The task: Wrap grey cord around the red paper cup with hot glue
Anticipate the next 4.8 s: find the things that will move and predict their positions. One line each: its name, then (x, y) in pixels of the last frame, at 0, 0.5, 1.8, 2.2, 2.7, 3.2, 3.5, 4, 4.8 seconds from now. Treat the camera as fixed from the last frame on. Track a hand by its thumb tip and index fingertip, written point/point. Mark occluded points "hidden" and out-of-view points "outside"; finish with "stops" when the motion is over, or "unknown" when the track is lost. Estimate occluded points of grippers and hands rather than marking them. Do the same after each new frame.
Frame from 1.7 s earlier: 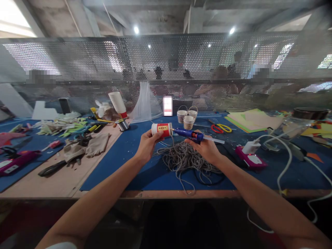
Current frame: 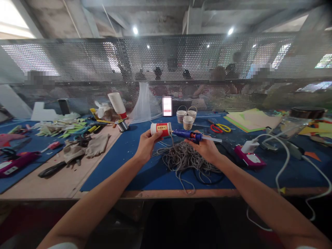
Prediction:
blue hot glue gun: (191, 136) (190, 136) (189, 137) (189, 137) (194, 129) (199, 127) (199, 131) (199, 137) (199, 137)
grey cord: (186, 156) (186, 156) (186, 156) (186, 156) (186, 156) (186, 156) (186, 156) (186, 156) (178, 157)
right hand: (186, 141)/(190, 140) (186, 141)/(190, 141) (186, 142)/(190, 141) (186, 142)/(189, 140) (189, 136)/(195, 145) (197, 131)/(199, 134) (198, 133)/(207, 141) (199, 130)/(201, 131) (173, 141)/(174, 140)

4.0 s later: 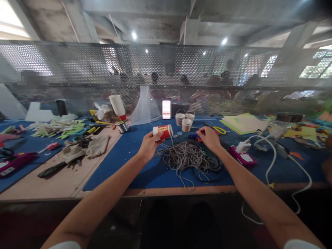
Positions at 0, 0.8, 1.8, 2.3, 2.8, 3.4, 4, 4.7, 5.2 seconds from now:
grey cord: (185, 156) (178, 157) (182, 157) stops
left hand: (163, 132)/(163, 130) (165, 133)/(164, 130) (169, 138)/(168, 137) stops
right hand: (197, 132)/(199, 133) (174, 141)/(174, 141) (178, 133)/(178, 133) (179, 132)/(178, 132) (179, 132)/(179, 132) stops

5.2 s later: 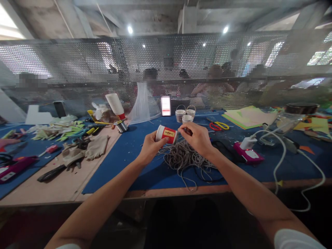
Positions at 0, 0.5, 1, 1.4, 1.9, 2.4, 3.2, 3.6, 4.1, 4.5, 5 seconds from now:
left hand: (170, 138)/(168, 137) (171, 138)/(169, 137) (170, 138)/(168, 137) (170, 138)/(168, 137) (170, 138)/(169, 137) (169, 138)/(168, 136) (164, 131)/(167, 130) (170, 136)/(171, 133) (172, 136)/(171, 136) (171, 138)/(170, 138) (167, 135)/(166, 134)
right hand: (181, 130)/(181, 131) (181, 130)/(181, 132) (181, 130)/(181, 131) (181, 130)/(181, 131) (181, 131)/(181, 132) (182, 129)/(182, 130) (180, 134)/(178, 131) (180, 134)/(181, 132) (181, 135)/(181, 134) (181, 136)/(180, 135) (182, 131)/(181, 139)

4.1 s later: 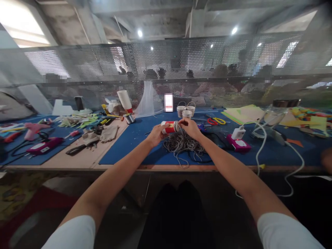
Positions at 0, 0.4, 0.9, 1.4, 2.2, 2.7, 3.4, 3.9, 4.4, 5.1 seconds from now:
red and white paper cup: (169, 127) (169, 128) (165, 125) (164, 124) (166, 124) (165, 124) (164, 123) (163, 122) (162, 122) (160, 122)
blue hot glue gun: (203, 128) (203, 128) (203, 128) (203, 128) (199, 127) (193, 113) (190, 107) (185, 113) (183, 118) (183, 122)
left hand: (170, 124)/(170, 125) (169, 125)/(169, 126) (166, 123)/(166, 123) (165, 122)/(165, 123) (167, 123)/(166, 123) (166, 123)/(166, 123) (166, 123)/(166, 123) (164, 121)/(163, 121) (163, 121)/(162, 121) (161, 120)/(161, 120)
right hand: (179, 125)/(178, 124) (178, 126)/(178, 125) (179, 119)/(178, 128) (174, 129)/(175, 131) (200, 129)/(205, 133) (197, 116)/(197, 119) (187, 114)/(188, 115) (182, 119)/(182, 120) (179, 124)/(182, 126) (179, 127)/(182, 126)

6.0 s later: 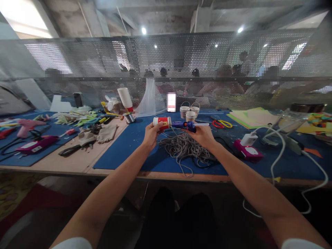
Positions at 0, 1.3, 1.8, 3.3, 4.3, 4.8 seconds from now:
blue hot glue gun: (186, 125) (188, 124) (187, 124) (190, 121) (197, 123) (196, 129)
right hand: (184, 130)/(187, 128) (186, 128)/(188, 124) (185, 129)/(188, 126) (186, 126)/(190, 127) (196, 124)/(202, 128) (198, 124)/(201, 125)

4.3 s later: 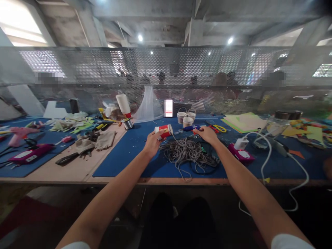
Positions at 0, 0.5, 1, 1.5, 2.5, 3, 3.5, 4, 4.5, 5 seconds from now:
red and white paper cup: (164, 131) (166, 127) (165, 123) (169, 127) (171, 129) stops
left hand: (165, 130)/(164, 129) (168, 126)/(168, 126) (168, 124)/(168, 123) (171, 128)/(171, 128) (173, 130)/(173, 132) stops
right hand: (193, 130)/(198, 134) (195, 130)/(197, 130) (177, 131)/(177, 132) (182, 126)/(181, 127) stops

